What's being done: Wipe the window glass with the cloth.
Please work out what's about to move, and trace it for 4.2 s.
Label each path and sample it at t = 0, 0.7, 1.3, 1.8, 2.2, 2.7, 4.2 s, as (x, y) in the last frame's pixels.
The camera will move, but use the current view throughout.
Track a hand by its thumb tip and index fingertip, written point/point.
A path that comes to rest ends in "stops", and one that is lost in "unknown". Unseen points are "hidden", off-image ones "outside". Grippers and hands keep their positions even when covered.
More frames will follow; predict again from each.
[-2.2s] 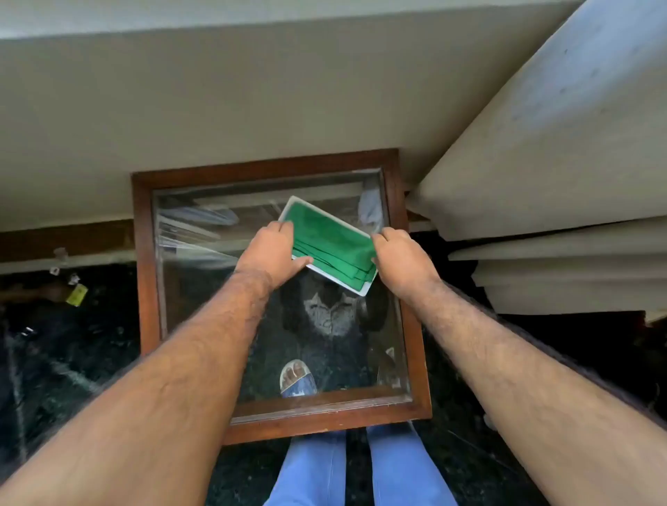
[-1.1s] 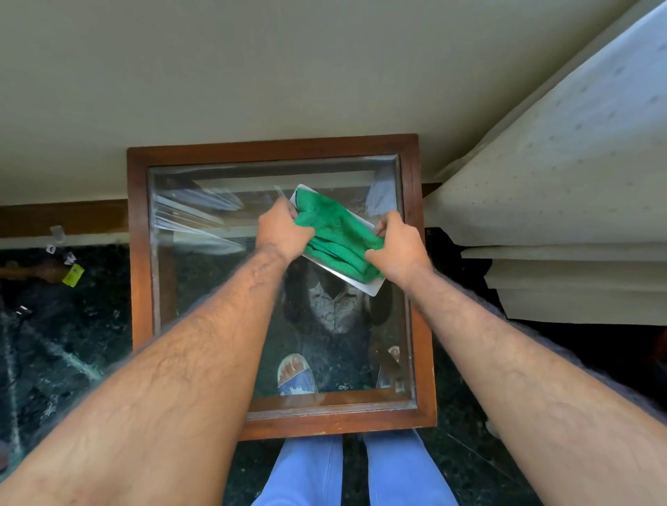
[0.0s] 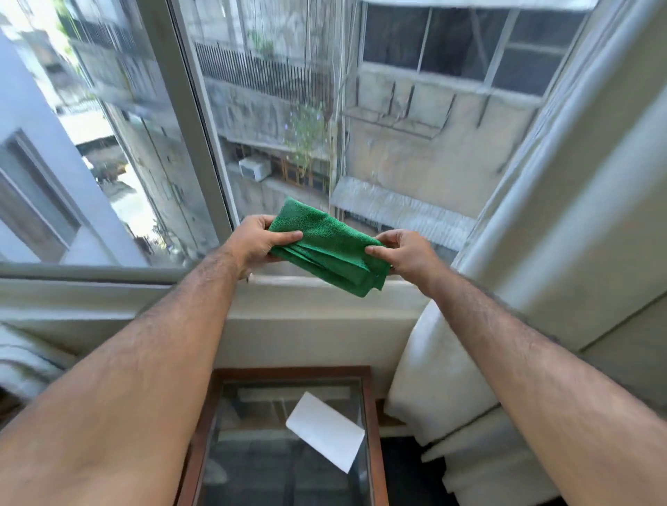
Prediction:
folded green cloth: (328, 247) outside outside outside outside outside outside
left hand: (301, 241)/(298, 232) outside outside outside outside outside (444, 31)/outside
right hand: (367, 252)/(369, 249) outside outside outside outside outside outside

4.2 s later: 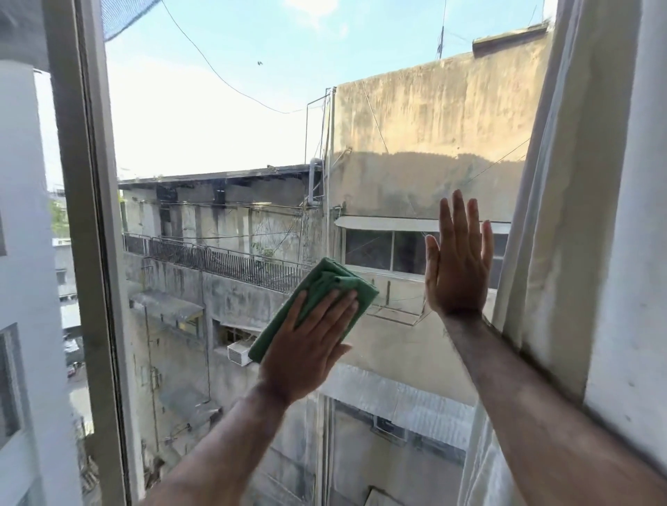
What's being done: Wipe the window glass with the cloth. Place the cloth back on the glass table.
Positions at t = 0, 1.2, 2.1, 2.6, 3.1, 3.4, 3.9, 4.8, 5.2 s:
folded green cloth: (312, 313) (175, 213) (172, 185) (292, 217) (298, 267) (300, 269) (298, 342) outside outside
left hand: (350, 342)/(348, 299) (209, 185)/(162, 169) (209, 163)/(166, 140) (341, 222)/(313, 180) (296, 225)/(308, 208) (293, 234)/(294, 220) (281, 306)/(293, 292) outside outside
right hand: (438, 231)/(454, 197) (435, 234)/(454, 197) (437, 235)/(454, 197) (439, 234)/(455, 197) (438, 234)/(455, 196) (438, 234)/(456, 198) (341, 319)/(359, 279) outside outside

